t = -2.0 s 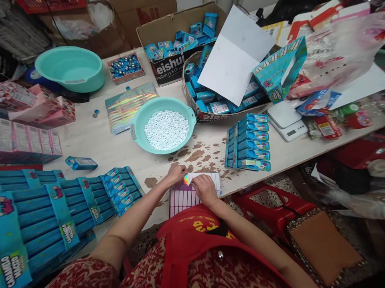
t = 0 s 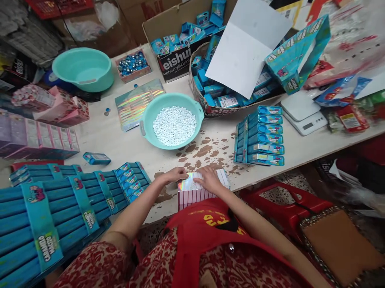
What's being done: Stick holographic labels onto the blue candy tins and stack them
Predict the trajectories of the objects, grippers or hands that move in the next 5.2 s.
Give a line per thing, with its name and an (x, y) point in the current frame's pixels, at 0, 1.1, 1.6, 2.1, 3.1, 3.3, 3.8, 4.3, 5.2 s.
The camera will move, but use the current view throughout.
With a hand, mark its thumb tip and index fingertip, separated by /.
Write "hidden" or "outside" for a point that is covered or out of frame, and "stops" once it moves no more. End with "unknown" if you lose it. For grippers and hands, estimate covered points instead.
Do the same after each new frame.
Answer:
holographic label strip: hidden (215, 167) (263, 135) (259, 145) hidden hidden hidden hidden hidden
holographic label strip: hidden hidden hidden hidden (186, 173) (188, 171) (219, 167) (265, 127) hidden
left hand: (190, 177)/(186, 177) (214, 169)/(214, 170) (257, 134)/(259, 132) (248, 137)/(248, 131) (187, 169)/(186, 172) (186, 168)/(185, 171) (218, 170)/(218, 173) (259, 127)/(253, 136) (235, 148)/(231, 142)
right hand: (195, 178)/(196, 172) (217, 164)/(219, 168) (274, 132)/(273, 135) (274, 134)/(281, 132) (190, 176)/(188, 170) (191, 180)/(189, 177) (224, 163)/(227, 166) (275, 125)/(276, 129) (282, 125)/(286, 124)

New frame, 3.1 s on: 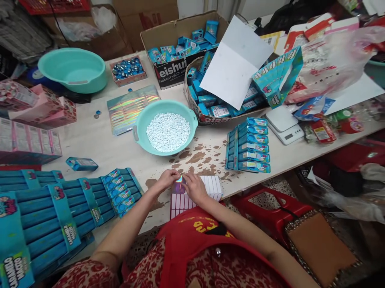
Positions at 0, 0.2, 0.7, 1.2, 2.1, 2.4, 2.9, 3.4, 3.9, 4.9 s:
holographic label strip: (179, 179) (181, 177) (212, 173) (254, 136) hidden hidden hidden hidden hidden hidden
holographic label strip: hidden hidden hidden hidden hidden hidden (176, 181) (177, 179) (186, 176) (175, 179)
left hand: (181, 175)/(179, 179) (179, 174)/(178, 178) (211, 177)/(211, 180) (248, 137)/(243, 145) (226, 155)/(223, 149) (177, 172)/(173, 172) (175, 174)/(175, 177) (175, 174)/(176, 177) (178, 166)/(180, 166) (173, 178)/(173, 173)
right hand: (183, 183)/(181, 176) (184, 187)/(182, 184) (217, 170)/(219, 173) (262, 136)/(263, 139) (268, 135)/(272, 134) (214, 168)/(212, 164) (180, 181)/(177, 174) (180, 184)/(179, 185) (195, 175)/(197, 178) (181, 177)/(179, 172)

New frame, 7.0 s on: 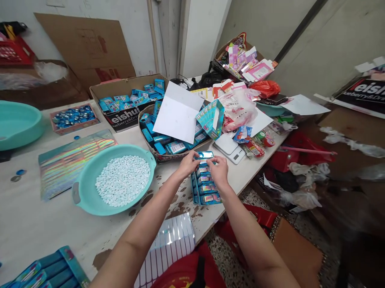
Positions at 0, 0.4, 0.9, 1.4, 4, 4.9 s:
left hand: (199, 162)/(200, 157) (197, 162)/(198, 156) (195, 164)/(194, 162) (174, 196)/(173, 192) outside (71, 187)/(75, 182)
right hand: (208, 159)/(209, 161) (208, 160)/(209, 162) (207, 159)/(214, 158) (224, 165)/(225, 164) unknown

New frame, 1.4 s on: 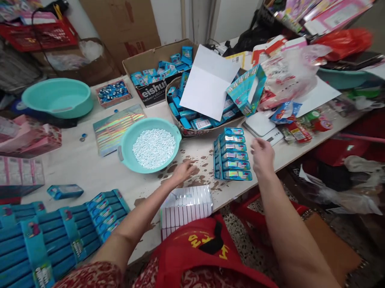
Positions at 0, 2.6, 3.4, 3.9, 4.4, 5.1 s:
full holographic label sheet: (117, 128) (117, 128) (115, 129) (116, 130) (127, 146) (225, 233)
left hand: (196, 166)/(195, 164) (167, 231)/(167, 228) (115, 148)/(117, 145) (119, 146)/(118, 144) (141, 174)/(142, 178) (190, 202)/(193, 192)

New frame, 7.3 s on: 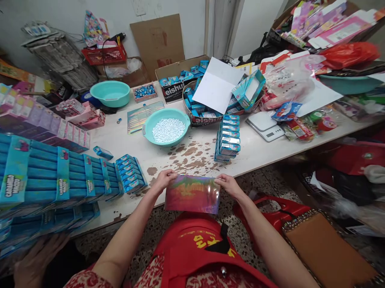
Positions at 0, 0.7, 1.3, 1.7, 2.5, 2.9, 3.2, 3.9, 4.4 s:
full holographic label sheet: (192, 194) (193, 181) (192, 177) (184, 190) (183, 179) (182, 180) stops
holographic label strip: hidden hidden hidden hidden hidden hidden (198, 171) (210, 155) (225, 117)
left hand: (178, 175)/(176, 177) (177, 156)/(177, 159) (190, 177)/(192, 174) (180, 183)/(178, 182) (194, 170)/(195, 174) (194, 170)/(195, 174) (193, 169)/(195, 173) (208, 156)/(208, 159) (220, 115)/(222, 113)
right hand: (214, 180)/(216, 181) (218, 168)/(217, 173) (195, 186)/(196, 175) (201, 172)/(200, 172) (203, 169)/(200, 168) (202, 178)/(197, 169) (201, 177)/(199, 176) (214, 151)/(214, 155) (229, 117)/(231, 119)

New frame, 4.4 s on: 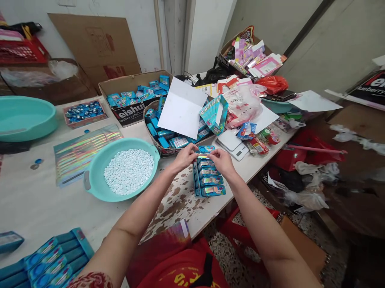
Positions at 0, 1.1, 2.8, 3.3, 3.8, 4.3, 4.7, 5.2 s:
display tray of blue candy tins: (209, 172) (212, 174) (229, 177) stops
holographic label strip: hidden hidden hidden hidden (178, 227) (195, 215) (201, 201) (205, 200)
left hand: (198, 155)/(199, 151) (209, 164)/(198, 158) (192, 187)/(193, 184) (176, 227)/(175, 234) (175, 225)/(174, 233) (193, 220)/(194, 217) (197, 200)/(196, 199) (188, 198)/(189, 196)
right hand: (208, 154)/(210, 156) (223, 161)/(210, 164) (213, 204)/(213, 197) (181, 234)/(175, 222) (182, 235)/(178, 231) (198, 215)/(199, 217) (206, 198)/(207, 200) (208, 197)/(215, 194)

